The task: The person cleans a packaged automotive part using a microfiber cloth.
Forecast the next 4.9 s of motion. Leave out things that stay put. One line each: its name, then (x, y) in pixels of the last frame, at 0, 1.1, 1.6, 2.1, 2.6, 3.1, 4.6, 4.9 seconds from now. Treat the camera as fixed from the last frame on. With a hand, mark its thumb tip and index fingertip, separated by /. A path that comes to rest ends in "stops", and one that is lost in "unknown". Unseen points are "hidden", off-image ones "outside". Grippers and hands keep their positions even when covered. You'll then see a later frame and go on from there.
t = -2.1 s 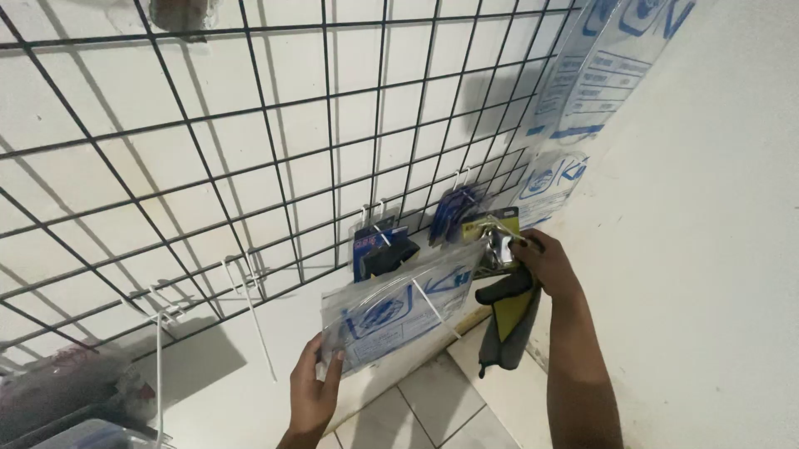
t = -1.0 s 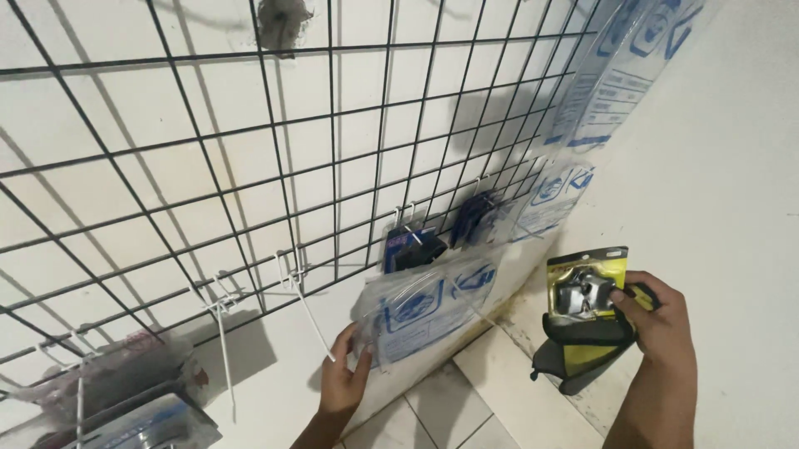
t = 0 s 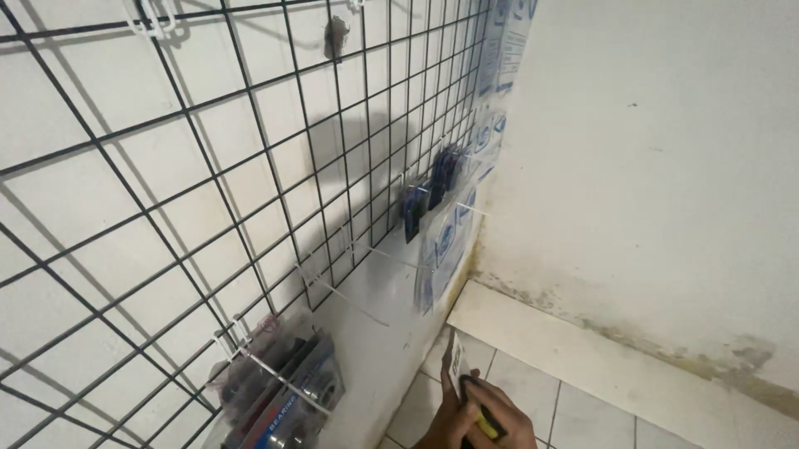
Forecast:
EMCIBI packaged automotive part: (456, 365) (414, 396) (427, 429) (429, 425) (462, 429) (462, 431) outside outside
yellow and grey microfiber cloth: (482, 422) outside outside outside outside outside outside outside
left hand: (463, 391)/(457, 357) (377, 368)/(434, 364) (395, 395)/(455, 400) (397, 393)/(452, 398) (418, 407)/(475, 438) (414, 426)/(461, 445) (414, 428)/(456, 411) outside
right hand: (473, 413)/(471, 385) outside outside outside outside outside/(439, 445) outside outside

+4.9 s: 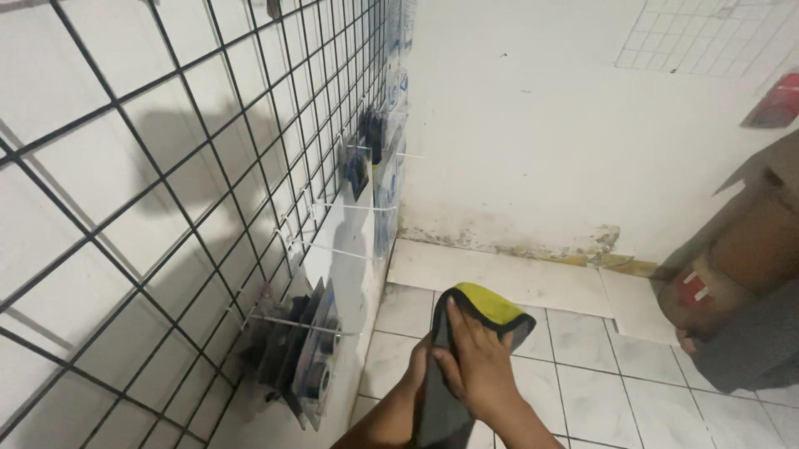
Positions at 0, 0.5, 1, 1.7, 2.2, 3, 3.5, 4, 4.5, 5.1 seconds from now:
EMCIBI packaged automotive part: (462, 301) (478, 299) (492, 307) (501, 311) (497, 296) (483, 297) (475, 298) (450, 308) (452, 298) (454, 311)
yellow and grey microfiber cloth: (464, 339) (464, 337) (482, 352) (475, 351) (479, 334) (478, 334) (468, 348) (454, 350) (458, 341) (463, 319)
left hand: (443, 326)/(463, 313) (432, 313)/(466, 300) (438, 318)/(483, 309) (426, 327)/(453, 303) (425, 312)/(461, 288) (419, 319)/(462, 299) (411, 307)/(450, 282) (393, 308)/(433, 278) (396, 299)/(435, 271) (418, 311)/(464, 303)
right hand: (437, 353)/(454, 302) (429, 365)/(447, 311) (438, 376)/(460, 322) (445, 373)/(457, 320) (441, 362)/(456, 310) (446, 359)/(465, 307) (432, 369)/(445, 315) (417, 393)/(423, 339) (417, 376)/(424, 327) (436, 328)/(447, 281)

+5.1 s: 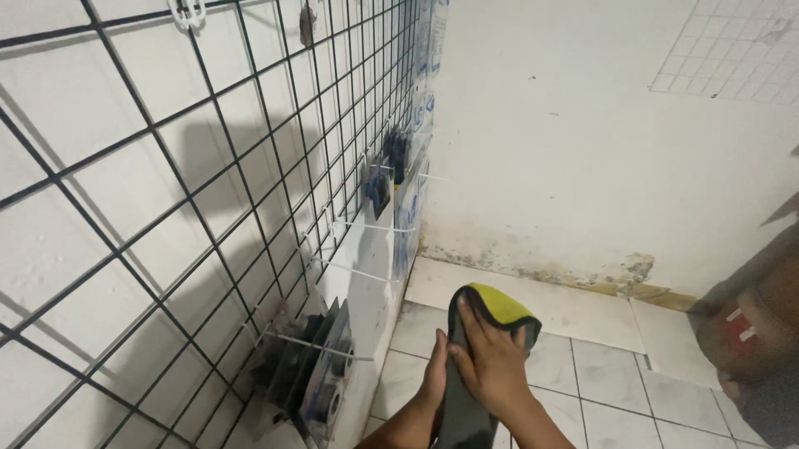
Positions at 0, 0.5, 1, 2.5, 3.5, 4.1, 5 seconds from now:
EMCIBI packaged automotive part: (472, 330) (473, 338) (464, 355) (468, 338) (518, 326) (473, 327) (510, 319)
yellow and grey microfiber cloth: (481, 339) (480, 389) (484, 391) (495, 360) (482, 359) (465, 374) (479, 358)
left hand: (435, 328)/(482, 322) (461, 344)/(469, 323) (443, 343)/(459, 312) (454, 335)/(476, 311) (460, 342)/(490, 331) (466, 331)/(490, 315) (464, 333)/(498, 319)
right hand: (452, 347)/(465, 299) (495, 318)/(499, 311) (506, 329)/(504, 314) (477, 363)/(498, 312) (449, 382)/(463, 327) (440, 407)/(437, 359) (449, 383)/(461, 331)

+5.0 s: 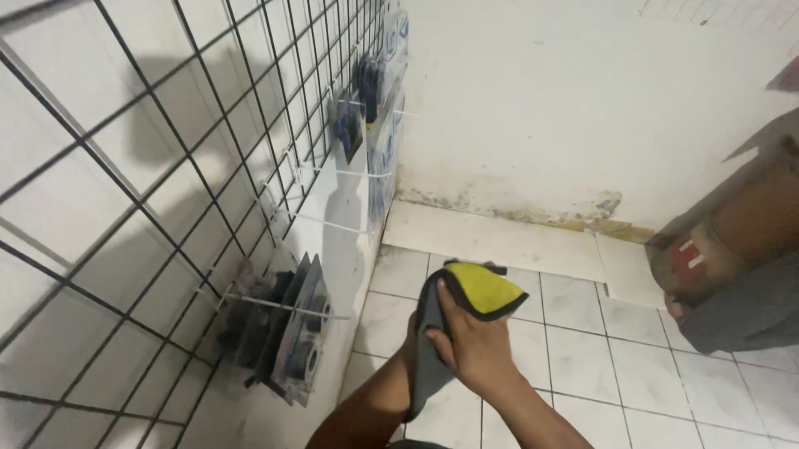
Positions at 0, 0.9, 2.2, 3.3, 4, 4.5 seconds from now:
EMCIBI packaged automotive part: (491, 268) (465, 293) (458, 318) (461, 369) (453, 339) (448, 320)
yellow and grey microfiber cloth: (459, 308) (465, 337) (491, 332) (481, 372) (470, 318) (473, 302)
left hand: (444, 283)/(478, 268) (429, 292)/(469, 266) (431, 311)/(461, 300) (494, 387)/(483, 325) (459, 327)/(483, 320) (439, 301)/(471, 298)
right hand: (429, 333)/(442, 282) (451, 371)/(427, 353) (491, 352)/(475, 328) (491, 289)/(488, 299) (452, 335)/(477, 291) (467, 325)/(483, 288)

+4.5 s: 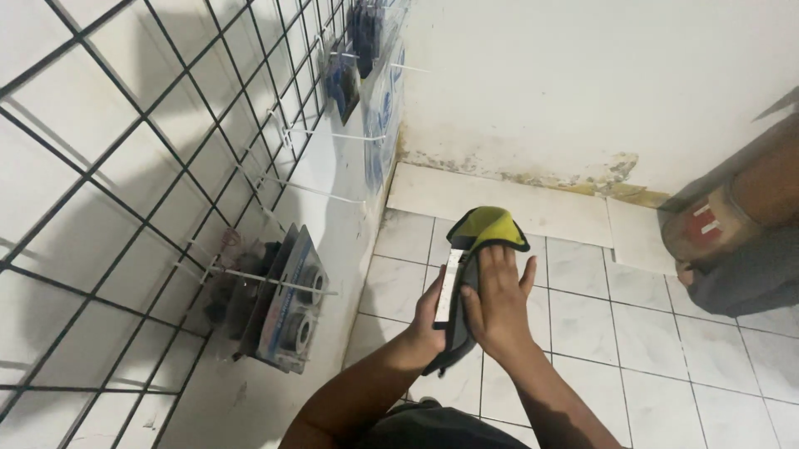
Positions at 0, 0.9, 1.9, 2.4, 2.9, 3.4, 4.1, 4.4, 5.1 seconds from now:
EMCIBI packaged automotive part: (449, 286) (438, 303) (435, 302) (430, 292) (436, 302) (440, 313) (445, 319) (435, 301) (441, 289)
yellow and grey microfiber cloth: (474, 268) (436, 360) (449, 364) (438, 364) (455, 352) (469, 349) (468, 356) (436, 373) (440, 354)
left hand: (440, 267)/(473, 263) (423, 305)/(443, 272) (418, 320)/(421, 278) (415, 314)/(394, 257) (427, 327)/(412, 275) (429, 335)/(421, 279) (431, 343)/(426, 286) (415, 319)/(395, 264) (414, 306)/(399, 262)
right hand: (468, 291)/(485, 254) (472, 289)/(467, 272) (470, 319)/(477, 296) (461, 331)/(463, 310) (485, 305)/(486, 288) (490, 305)/(492, 292) (495, 313)/(496, 296) (454, 348)/(457, 336) (483, 322)/(484, 309)

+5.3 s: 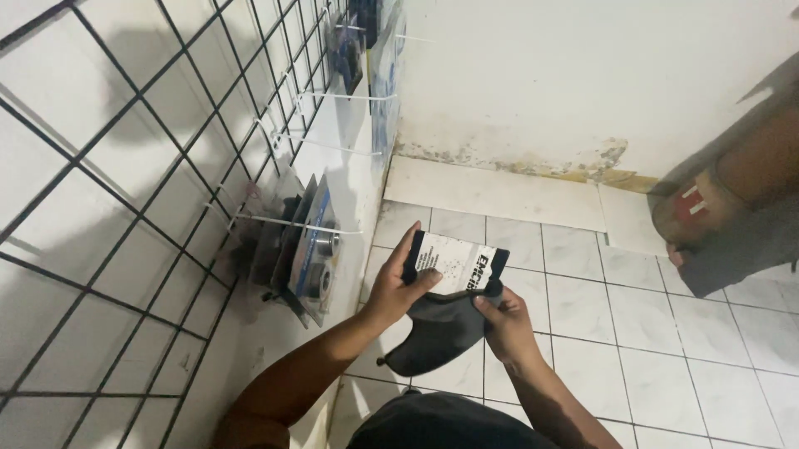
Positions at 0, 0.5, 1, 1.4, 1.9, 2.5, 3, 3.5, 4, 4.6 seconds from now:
EMCIBI packaged automotive part: (457, 264) (455, 264) (457, 268) (456, 271) (453, 269) (454, 270) (457, 269) (457, 269) (454, 273) (455, 280)
yellow and grey microfiber cloth: (442, 329) (461, 317) (455, 334) (461, 325) (449, 336) (462, 315) (453, 310) (463, 325) (457, 323) (470, 319)
left hand: (437, 274)/(419, 223) (439, 276)/(417, 224) (439, 278)/(418, 229) (442, 283)/(421, 233) (437, 280)/(413, 232) (444, 287)/(425, 236) (445, 288)/(428, 238) (440, 282)/(420, 232) (441, 286)/(423, 238) (446, 295)/(434, 249)
right hand: (480, 297)/(477, 285) (477, 291)/(478, 281) (480, 295)/(483, 275) (482, 289)/(486, 270) (472, 298)/(479, 277) (483, 283)/(492, 277) (487, 273)/(491, 265) (491, 283)/(494, 272) stops

